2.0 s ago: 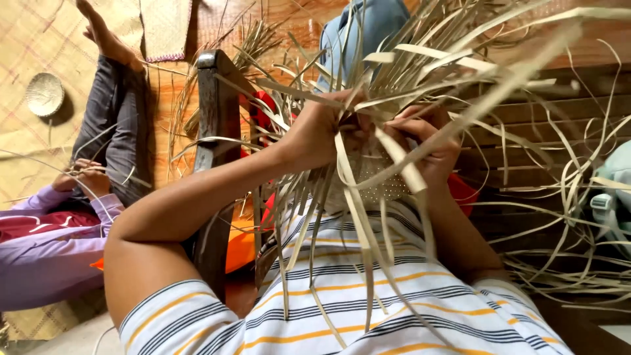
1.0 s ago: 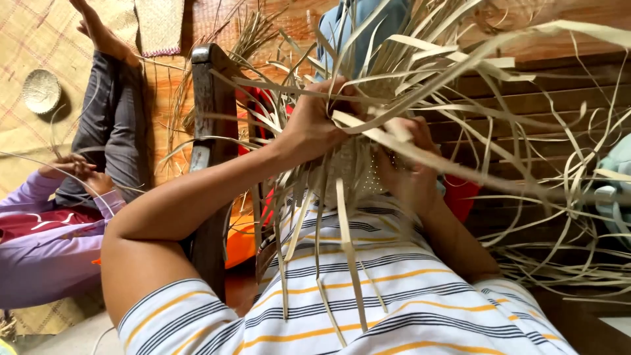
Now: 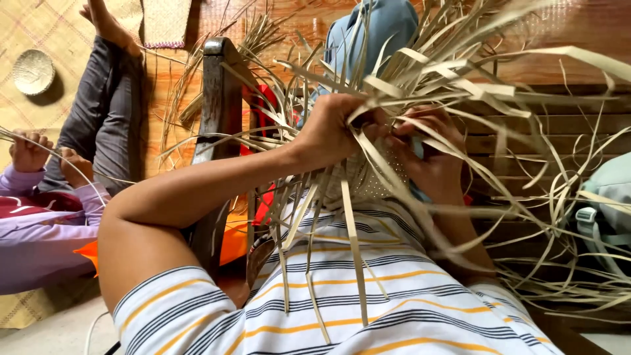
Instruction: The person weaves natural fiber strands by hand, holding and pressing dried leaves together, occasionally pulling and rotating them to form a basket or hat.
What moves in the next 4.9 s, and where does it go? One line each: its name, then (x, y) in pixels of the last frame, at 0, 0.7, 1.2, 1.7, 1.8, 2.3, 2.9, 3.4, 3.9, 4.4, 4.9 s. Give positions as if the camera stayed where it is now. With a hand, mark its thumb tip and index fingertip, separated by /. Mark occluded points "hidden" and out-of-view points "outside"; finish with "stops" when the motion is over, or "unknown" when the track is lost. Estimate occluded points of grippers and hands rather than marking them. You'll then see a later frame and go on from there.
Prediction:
left hand: (376, 126)/(383, 122) (388, 123)/(385, 109) (385, 126)/(385, 104) (379, 129)/(386, 97) (383, 130)/(387, 97) (375, 127)/(389, 115) (367, 118)/(372, 107) (386, 110)/(381, 97) (374, 98)/(388, 90) (371, 76)/(381, 84) (372, 71)/(384, 55)
right hand: (383, 140)/(399, 130) (390, 134)/(378, 115) (402, 126)/(389, 112) (393, 122)/(391, 111) (391, 125)/(388, 118) (389, 113)/(392, 102) (393, 154)/(406, 116) (387, 129)/(391, 113) (382, 139)/(390, 115) (375, 135)/(391, 99) (362, 151)/(405, 106)

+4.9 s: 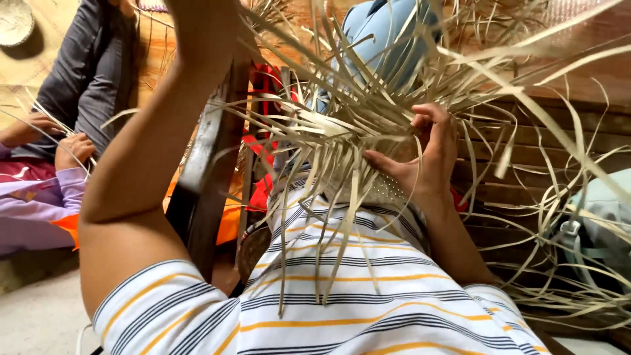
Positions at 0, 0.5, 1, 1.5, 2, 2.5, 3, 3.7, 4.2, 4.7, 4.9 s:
partly woven straw basket with loose strands: (377, 148) (373, 149) (380, 145) (405, 52) (395, 116) (399, 116) (395, 112) (395, 111) (403, 114) (394, 118) (390, 119)
left hand: (394, 65)/(410, 49) (387, 117)/(383, 112) (393, 117)/(389, 116) outside (382, 153)/(394, 153) (381, 83)/(388, 94) (374, 92)/(378, 95) (369, 104)/(375, 102) (386, 127)/(397, 106) (388, 108)/(390, 98) (400, 115)/(400, 97)
right hand: (365, 148)/(415, 106) (357, 151)/(411, 109) (408, 111)/(417, 109) (451, 119)/(433, 116) (439, 105)/(436, 105) (530, 105)/(536, 107) (397, 152)/(407, 137) (377, 136)/(386, 128) (403, 127)/(416, 105) (421, 131)/(418, 106) (393, 123)/(392, 115)

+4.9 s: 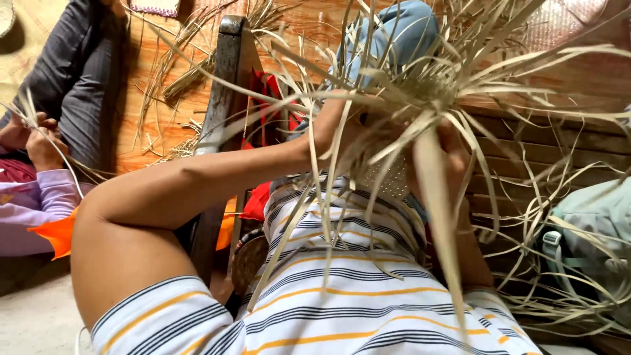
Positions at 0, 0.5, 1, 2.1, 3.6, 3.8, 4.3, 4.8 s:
left hand: (407, 133)/(406, 115) (392, 122)/(393, 112) (384, 118)/(392, 95) (401, 133)/(413, 123) (403, 138)/(413, 119) (389, 116)/(406, 111) (395, 147)/(401, 137) (394, 144)/(400, 123)
right hand: (399, 140)/(398, 132) (411, 122)/(429, 109) (405, 139)/(400, 138) (410, 146)/(417, 148) (401, 147)/(415, 135) (402, 154)/(411, 153) (404, 143)/(407, 145) (404, 139)/(412, 132)

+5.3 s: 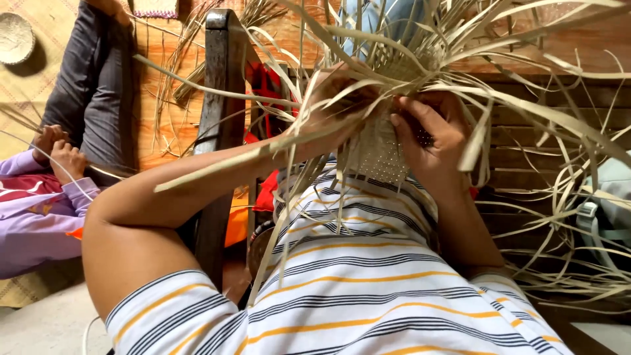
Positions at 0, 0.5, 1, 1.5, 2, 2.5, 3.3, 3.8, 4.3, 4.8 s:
left hand: (383, 110)/(384, 85) (383, 118)/(388, 94) (392, 111)/(389, 95) (370, 99)/(367, 79) (382, 121)/(376, 86) (377, 122)/(389, 104) (378, 111)/(372, 82) (385, 123)/(383, 91) (386, 119)/(388, 101) (387, 134)/(393, 126)
right hand: (394, 122)/(402, 99) (392, 120)/(398, 99) (391, 123)/(410, 94) (386, 129)/(386, 130) (386, 141)/(381, 140) (398, 144)/(400, 138) (397, 125)/(411, 96) (376, 156)/(376, 142) (387, 137)/(395, 122) (397, 131)/(404, 123)

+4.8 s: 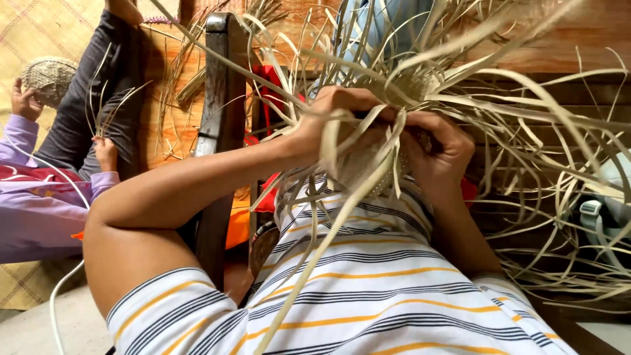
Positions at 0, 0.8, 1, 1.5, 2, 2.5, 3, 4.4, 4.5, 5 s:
left hand: (384, 134)/(389, 126) (378, 119)/(378, 110) (382, 124)/(377, 112) (392, 132)/(389, 117) (383, 135)/(386, 116) (324, 152)/(320, 143) (371, 132)/(362, 133) (381, 146)/(374, 144) (382, 147)/(375, 145) (383, 145)/(378, 141)
right hand: (394, 131)/(401, 124) (376, 137)/(397, 129) (375, 146)/(384, 137) (392, 135)/(396, 132) (387, 150)/(388, 130) (379, 133)/(388, 128) (388, 136)/(386, 130) (393, 169)/(391, 146) (392, 151)/(389, 136) (395, 170)/(401, 153)

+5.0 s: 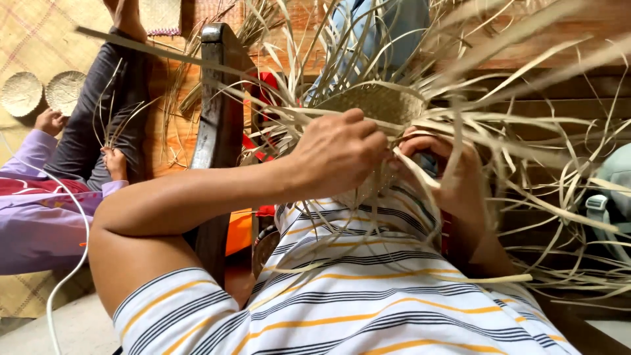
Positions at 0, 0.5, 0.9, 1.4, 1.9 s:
left hand: (379, 147)/(374, 143) (383, 143)/(371, 140) (382, 137)/(385, 135) (377, 139)/(380, 120) (389, 138)/(392, 138)
right hand: (391, 172)/(398, 154) (398, 146)/(399, 132) (389, 137)/(396, 127) (378, 153)/(382, 143) (400, 128)/(403, 130)

